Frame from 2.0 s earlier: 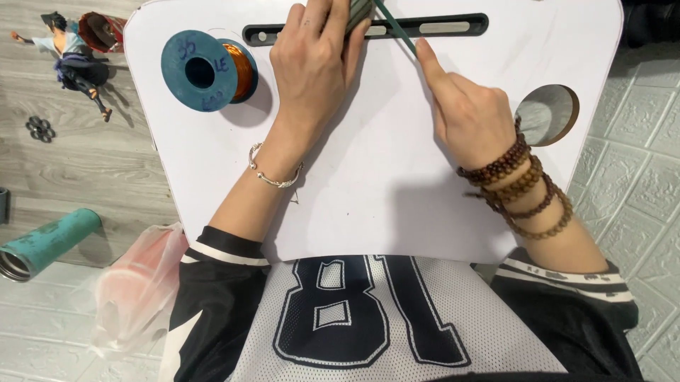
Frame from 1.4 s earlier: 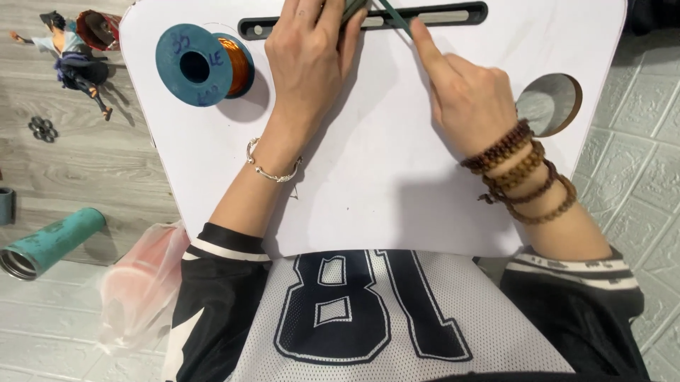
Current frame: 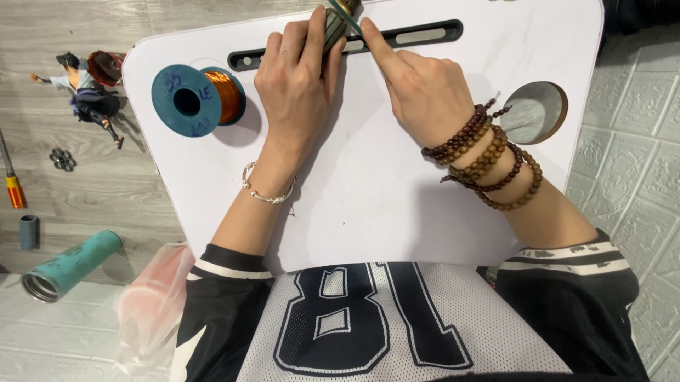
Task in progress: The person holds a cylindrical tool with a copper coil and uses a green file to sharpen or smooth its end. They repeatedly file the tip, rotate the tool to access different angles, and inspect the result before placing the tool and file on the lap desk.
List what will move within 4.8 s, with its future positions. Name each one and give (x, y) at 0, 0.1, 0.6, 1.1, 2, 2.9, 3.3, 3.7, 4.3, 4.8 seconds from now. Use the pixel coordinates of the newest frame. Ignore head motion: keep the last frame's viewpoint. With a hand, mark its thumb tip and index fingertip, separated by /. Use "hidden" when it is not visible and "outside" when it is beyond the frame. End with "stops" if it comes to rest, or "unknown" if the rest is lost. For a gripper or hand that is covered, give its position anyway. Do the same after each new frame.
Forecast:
long green file: (351, 21) (359, 19) (395, 24) (361, 31) (361, 27) (364, 28) (366, 28) (353, 14) (365, 25) (376, 36)
right hand: (388, 62)/(366, 15) (388, 61)/(377, 15) (418, 58)/(411, 7) (403, 79)/(387, 32) (399, 70)/(378, 27) (401, 81)/(383, 41) (413, 85)/(391, 45) (388, 60)/(368, 19) (402, 72)/(382, 31) (420, 83)/(399, 43)

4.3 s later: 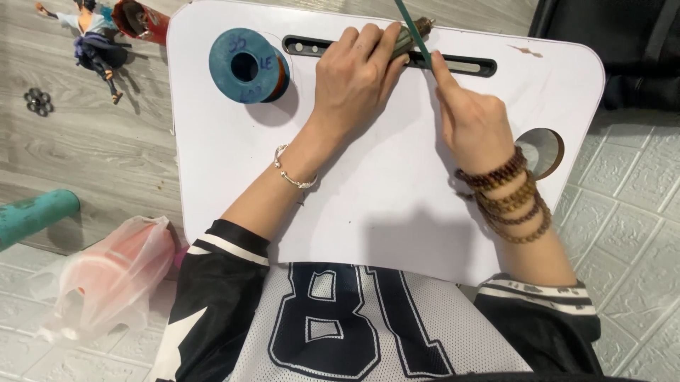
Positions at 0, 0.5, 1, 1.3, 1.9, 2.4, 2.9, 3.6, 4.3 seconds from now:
long green file: (419, 40) (425, 52) (431, 52) (428, 53) (420, 45) (464, 82) (440, 62) (436, 73) (428, 69)
right hand: (441, 89)/(435, 49) (454, 102)/(447, 62) (474, 106)/(463, 73) (467, 105)/(459, 72) (455, 96)/(450, 59) (490, 140)/(492, 96) (487, 125)/(468, 91) (468, 134)/(466, 95) (466, 135)/(468, 95)

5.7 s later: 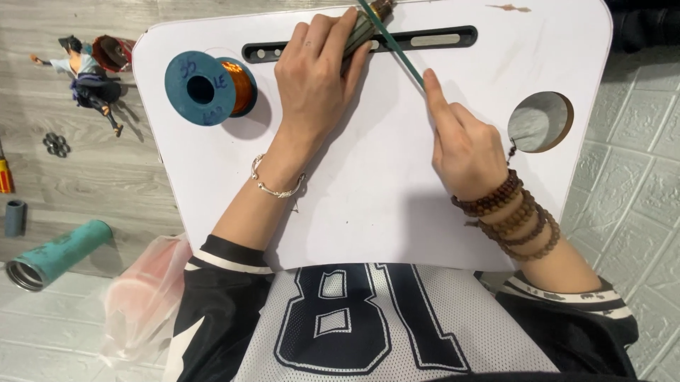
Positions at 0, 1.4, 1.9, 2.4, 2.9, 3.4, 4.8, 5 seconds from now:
long green file: (399, 53) (384, 35) (386, 35) (392, 42) (401, 52) (381, 29) (368, 24) (371, 26)
right hand: (437, 111)/(430, 69) (413, 78)/(394, 29) (416, 72)/(398, 28) (421, 88)/(410, 48) (439, 110)/(428, 72) (432, 93)/(408, 44) (405, 74)/(391, 24) (416, 90)/(407, 47)

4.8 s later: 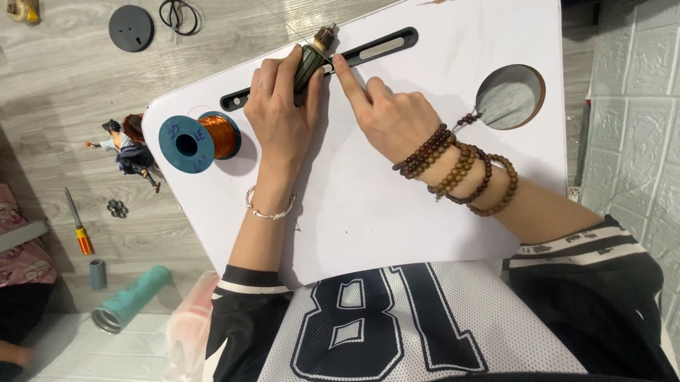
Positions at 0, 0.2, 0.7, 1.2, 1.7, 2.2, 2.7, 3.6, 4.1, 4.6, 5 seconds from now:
long green file: (322, 54) (326, 55) (316, 47) (353, 70) (354, 74) (333, 60) (354, 74) (335, 65) (360, 79) (318, 51) (357, 79)
right hand: (369, 90)/(341, 51) (384, 101)/(363, 66) (380, 91)/(347, 52) (421, 113)/(388, 79) (415, 116)/(385, 81) (386, 94)/(347, 53) (410, 111)/(380, 78) (385, 97)/(351, 65) (422, 121)/(395, 93) (366, 81)/(329, 44) (415, 118)/(387, 87)

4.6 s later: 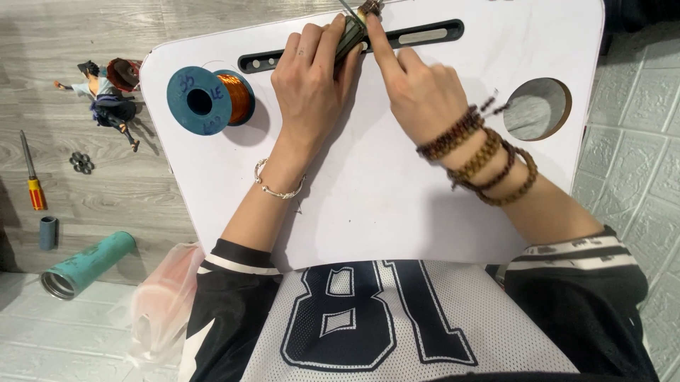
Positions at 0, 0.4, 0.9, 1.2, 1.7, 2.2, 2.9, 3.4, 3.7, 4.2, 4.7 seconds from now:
long green file: (357, 18) (392, 56) (375, 42) (366, 30) (387, 57) (369, 31) (360, 23) (397, 60) (403, 53) (386, 54) (360, 28)
right hand: (400, 61)/(372, 12) (443, 107)/(424, 70) (422, 84)/(396, 44) (411, 72)/(383, 28) (443, 108)/(424, 75) (414, 75)/(389, 32) (406, 69)/(383, 24) (451, 115)/(435, 84) (466, 115)/(446, 74) (451, 111)/(426, 73) (403, 67)/(379, 24)

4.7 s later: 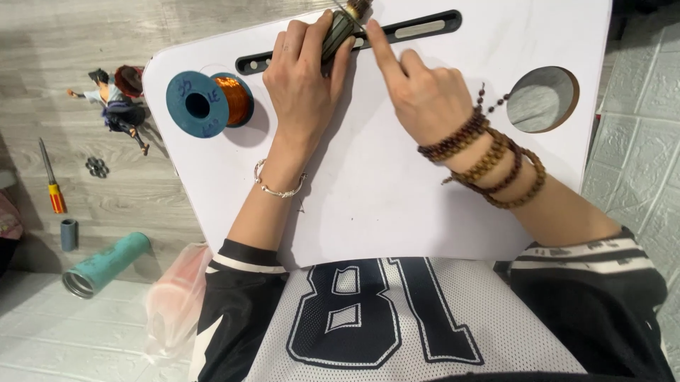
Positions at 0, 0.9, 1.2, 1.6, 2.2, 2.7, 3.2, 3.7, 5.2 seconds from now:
long green file: (355, 23) (382, 53) (372, 45) (348, 17) (379, 46) (368, 41) (367, 38) (375, 42) (443, 38)
right hand: (401, 61)/(374, 18) (449, 109)/(421, 72) (438, 97)/(407, 58) (397, 58)/(369, 17) (440, 97)/(414, 61) (414, 76)/(388, 39) (416, 78)/(392, 41) (425, 86)/(402, 49) (459, 76)/(463, 33)

